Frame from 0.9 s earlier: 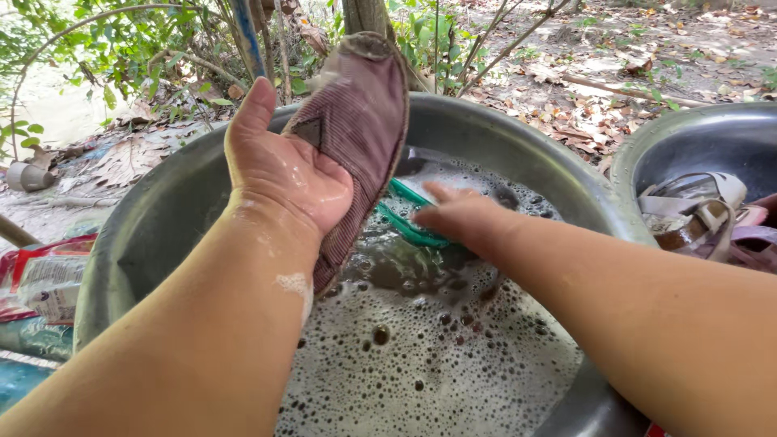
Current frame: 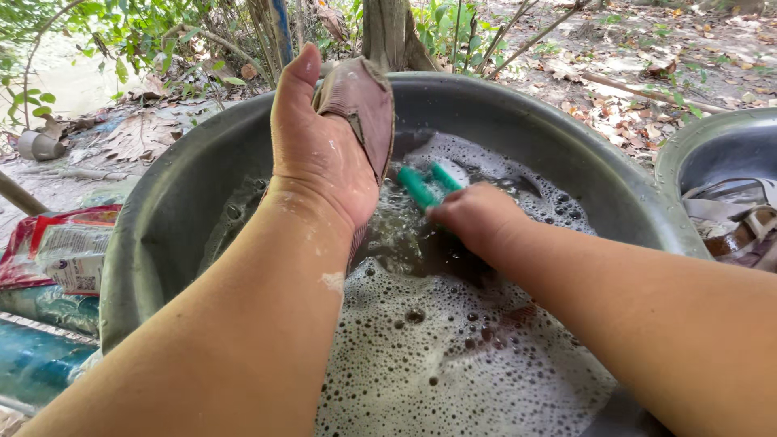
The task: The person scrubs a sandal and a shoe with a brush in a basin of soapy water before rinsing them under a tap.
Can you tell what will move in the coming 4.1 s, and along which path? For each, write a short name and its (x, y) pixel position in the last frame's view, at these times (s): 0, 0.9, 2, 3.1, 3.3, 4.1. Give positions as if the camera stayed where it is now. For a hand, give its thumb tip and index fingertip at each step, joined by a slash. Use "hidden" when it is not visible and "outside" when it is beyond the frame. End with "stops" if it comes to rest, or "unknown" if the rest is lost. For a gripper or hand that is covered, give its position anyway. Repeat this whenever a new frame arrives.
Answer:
mauve striped slip-on shoe: (368, 134) (381, 160) (508, 205) (406, 127) (498, 190) (478, 188)
green scrub brush: (430, 191) (432, 188) (536, 118) (482, 175) (533, 81) (510, 113)
left hand: (308, 48)/(385, 64) (334, 35)/(429, 68) (505, 65)/(528, 100) (344, 53)/(443, 47) (438, 78)/(511, 79) (477, 22)/(501, 53)
right hand: (429, 215)/(438, 217) (440, 141)/(446, 87) (570, 74)/(584, 26) (515, 118)/(496, 77) (573, 27)/outside (541, 54)/(539, 14)

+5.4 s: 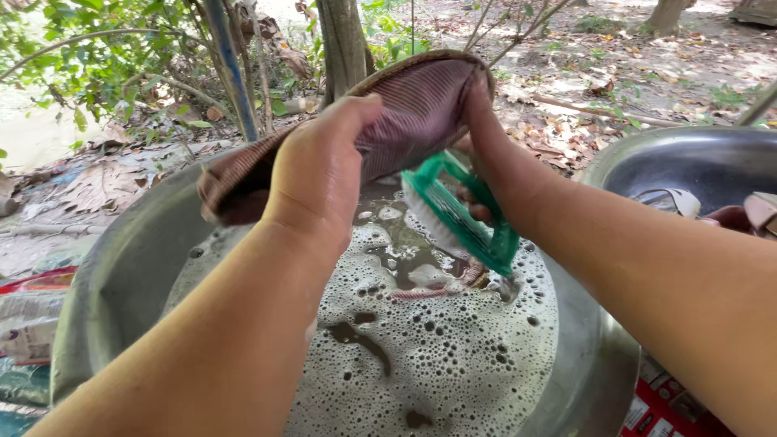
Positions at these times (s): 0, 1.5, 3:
mauve striped slip-on shoe: (376, 131) (365, 156) (250, 203)
green scrub brush: (459, 215) (475, 112) (399, 185)
left hand: (361, 103)/(377, 101) (349, 102)/(420, 111) (361, 113)/(413, 130)
right hand: (489, 87)/(432, 149) (499, 49)/(499, 52) (426, 126)/(425, 143)

